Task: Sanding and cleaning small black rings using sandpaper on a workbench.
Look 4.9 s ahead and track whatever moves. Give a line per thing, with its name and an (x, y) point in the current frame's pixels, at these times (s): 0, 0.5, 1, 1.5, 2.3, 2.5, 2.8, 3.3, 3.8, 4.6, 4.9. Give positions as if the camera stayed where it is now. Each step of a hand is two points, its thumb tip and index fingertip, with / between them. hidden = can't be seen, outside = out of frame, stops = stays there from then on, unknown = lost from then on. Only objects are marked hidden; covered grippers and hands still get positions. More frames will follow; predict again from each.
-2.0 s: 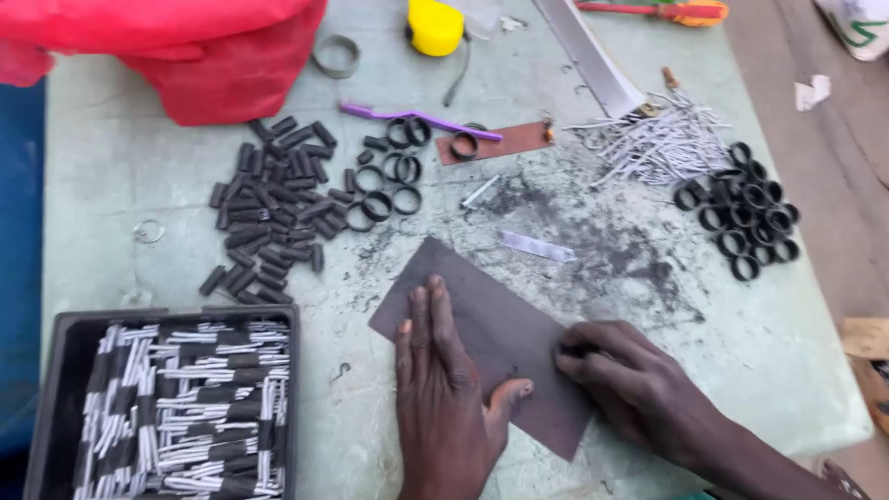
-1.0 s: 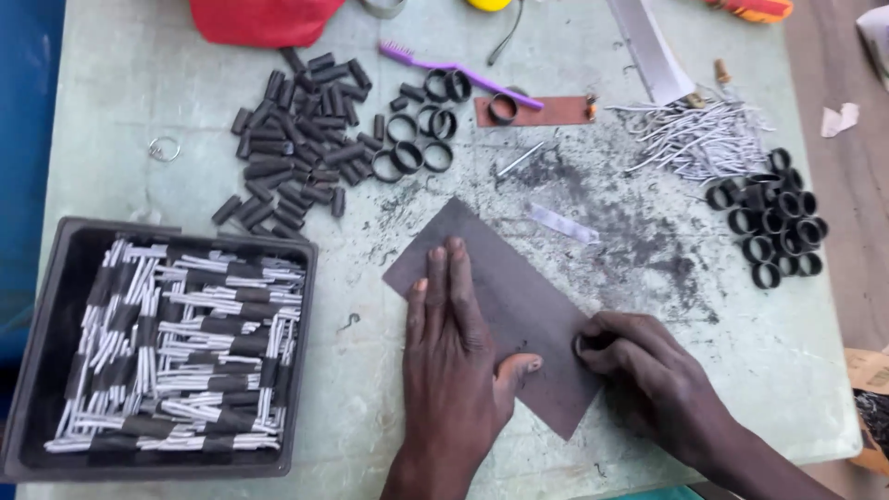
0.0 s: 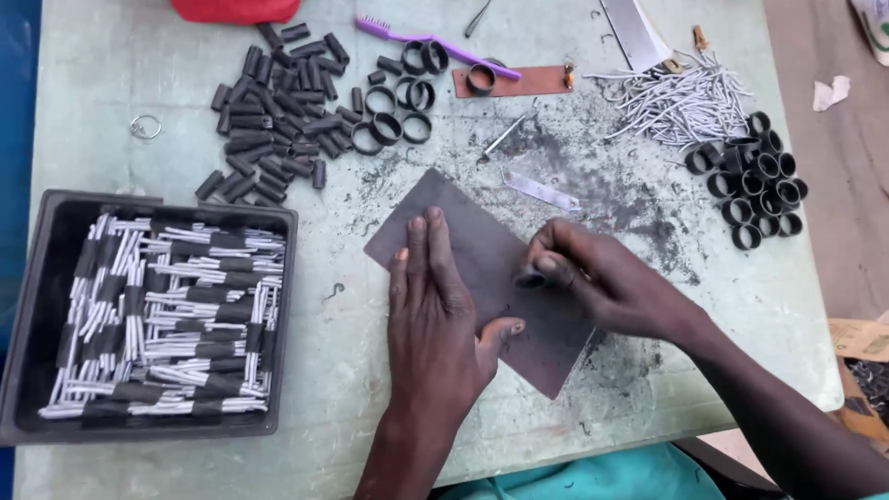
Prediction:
black plastic ring: (529, 276) (532, 292) (514, 260) (497, 228) (467, 230) hidden hidden hidden hidden hidden hidden
right hand: (540, 263)/(531, 274) (550, 308)/(526, 288) (527, 296)/(495, 276) (529, 256)/(498, 209) (478, 253)/(473, 222) (566, 300)/(560, 298) (464, 230)/(447, 209) (503, 275)/(493, 263) (462, 228)/(464, 233) (525, 269)/(558, 306) (535, 285)/(573, 317)

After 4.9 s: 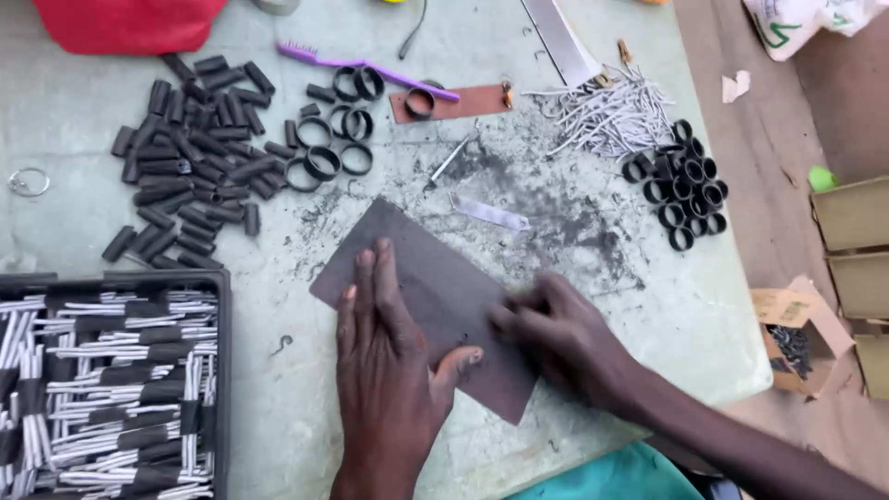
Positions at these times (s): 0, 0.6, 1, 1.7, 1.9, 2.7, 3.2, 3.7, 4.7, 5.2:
black plastic ring: hidden (478, 285) (475, 293) (500, 322) (508, 331) (425, 307) hidden hidden (432, 289) (387, 244)
right hand: (487, 313)/(526, 341) (497, 291)/(479, 277) (526, 280)/(518, 264) (422, 266)/(375, 260) (538, 357)/(507, 342) (459, 318)/(445, 294) (434, 280)/(432, 280) (439, 273)/(418, 272) (443, 301)/(427, 289) (394, 246)/(377, 243)

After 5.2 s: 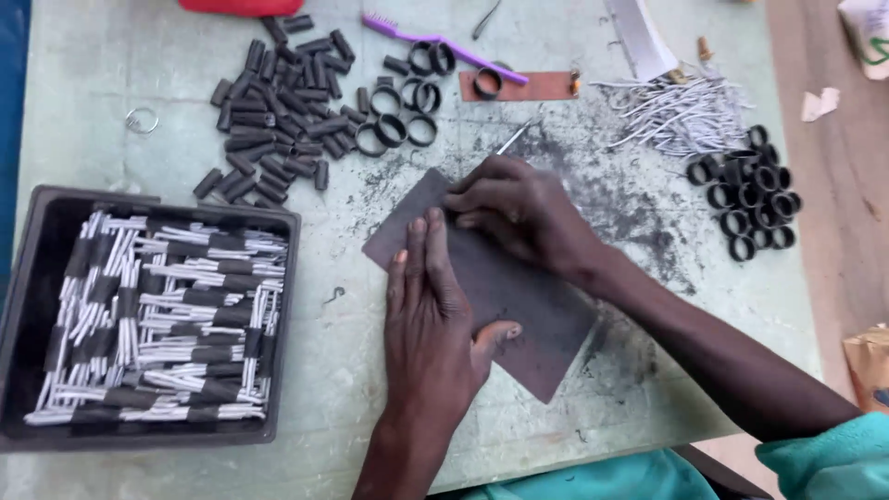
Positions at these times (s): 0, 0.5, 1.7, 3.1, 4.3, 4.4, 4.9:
black plastic ring: (453, 208) (498, 281) hidden (473, 213) (485, 269) (483, 268) (491, 281)
small silver blade: (547, 197) (547, 197) (547, 197) hidden (540, 196) (554, 177) (553, 279)
left hand: (520, 328)/(436, 223) (518, 329)/(437, 226) (526, 331)/(441, 225) (527, 337)/(445, 230) (496, 297)/(499, 237) (489, 297)/(498, 236) (515, 296)/(508, 258)
right hand: (461, 209)/(445, 205) (518, 299)/(491, 286) (573, 339)/(567, 317) (482, 211)/(472, 213) (561, 203)/(571, 210) (586, 192)/(581, 200) (550, 288)/(549, 276)

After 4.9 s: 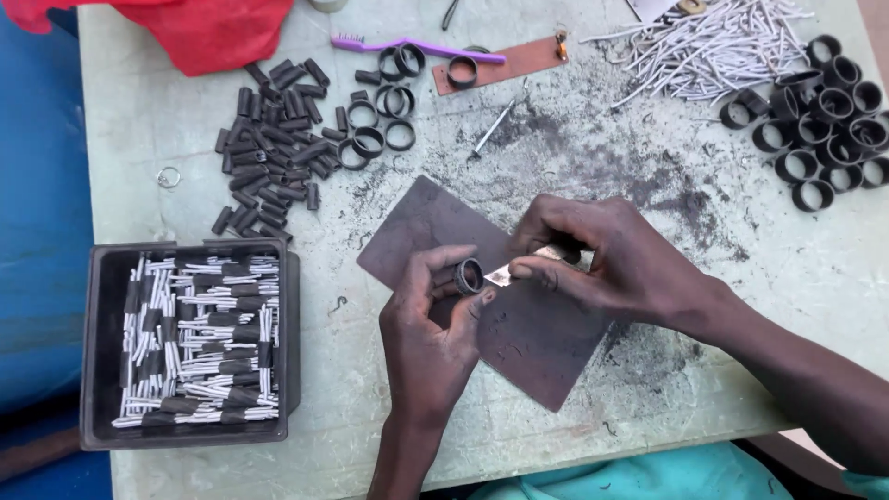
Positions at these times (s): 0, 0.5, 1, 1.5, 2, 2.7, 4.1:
black plastic ring: (468, 275) (483, 288) (487, 286) (492, 277) (483, 278) (492, 268) (494, 280)
small silver blade: (520, 267) (525, 268) (529, 264) (534, 259) (505, 268) (540, 245) hidden
left hand: (490, 288)/(473, 251) (491, 292)/(483, 269) (509, 301)/(489, 264) (503, 289)/(492, 256) (484, 282)/(492, 264) (491, 278)/(492, 247) (485, 282)/(504, 266)
right hand: (515, 277)/(516, 265) (506, 281)/(501, 280) (506, 264)/(506, 260) (508, 278)/(511, 276) (504, 254)/(511, 260) (513, 257)/(510, 260) (536, 245)/(518, 247)

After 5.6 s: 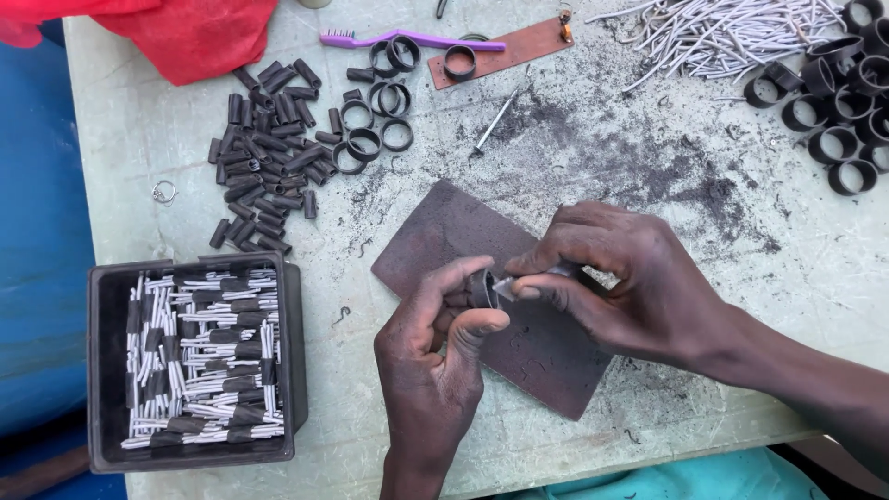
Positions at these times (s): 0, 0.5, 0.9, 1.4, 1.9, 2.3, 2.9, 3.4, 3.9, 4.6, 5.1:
black plastic ring: (483, 289) (491, 300) (492, 289) (491, 300) (482, 297) (487, 301) (483, 315) (494, 299) (486, 304) (498, 312) (467, 305)
small silver blade: (535, 278) (510, 282) (536, 272) (525, 277) (513, 291) (514, 288) (500, 295) (530, 281) (512, 291) (558, 243) (638, 222)
left hand: (503, 305)/(488, 263) (475, 297)/(504, 281) (508, 310)/(492, 260) (478, 299)/(504, 284) (469, 295)/(491, 270) (467, 291)/(497, 280) (461, 290)/(504, 297) (518, 324)/(498, 272) (482, 302)/(504, 284) (476, 301)/(525, 306) (449, 298)/(496, 300)
right hand: (520, 293)/(513, 279) (516, 285)/(516, 272) (523, 288)/(518, 280) (521, 290)/(518, 269) (518, 302)/(518, 278) (520, 299)/(519, 288) (518, 297)/(511, 274) (520, 302)/(515, 287) (521, 293)/(519, 279) (551, 253)/(545, 235) (525, 267)/(528, 246)

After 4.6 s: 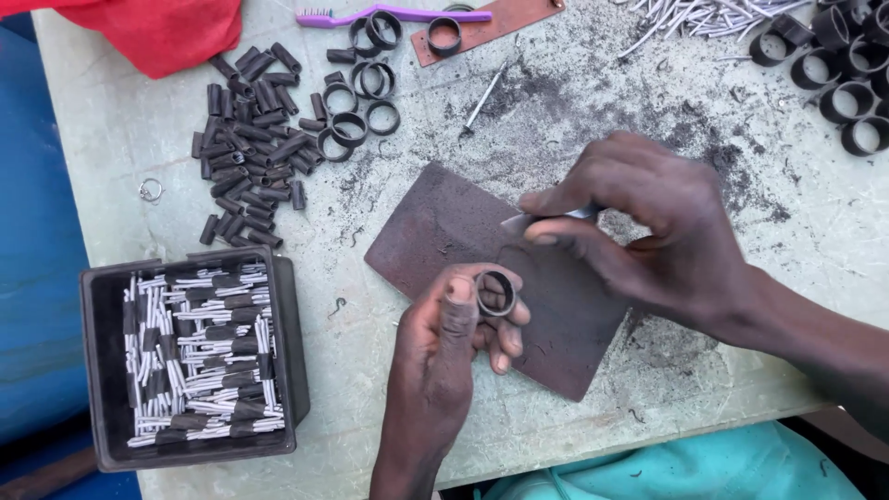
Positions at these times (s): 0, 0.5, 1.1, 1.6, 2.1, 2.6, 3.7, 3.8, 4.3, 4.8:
black plastic ring: (495, 293) (460, 287) hidden hidden (795, 104) stops
small silver blade: (549, 218) (634, 190) (755, 151) stops
black plastic ring: (443, 36) (443, 36) (443, 36) (443, 36) (443, 36) (518, 188) (569, 285) (589, 298) hidden hidden
left hand: (465, 282)/(517, 285) (437, 281)/(489, 281) (490, 292)/(467, 255) (537, 297)/(458, 228) (537, 295)/(456, 235) (564, 302)/(441, 231) (585, 315)/(447, 221) (581, 314)/(451, 224) (569, 318)/(454, 224) (576, 321)/(451, 227)
right hand: (542, 229)/(536, 210) (513, 245)/(517, 222) (755, 149)/(759, 78) (768, 149)/(761, 108) (489, 89)/(476, 55) (527, 209)/(525, 204) (578, 300)/(561, 283) (602, 308)/(579, 296) (550, 299)/(541, 268) (496, 250)/(496, 231)

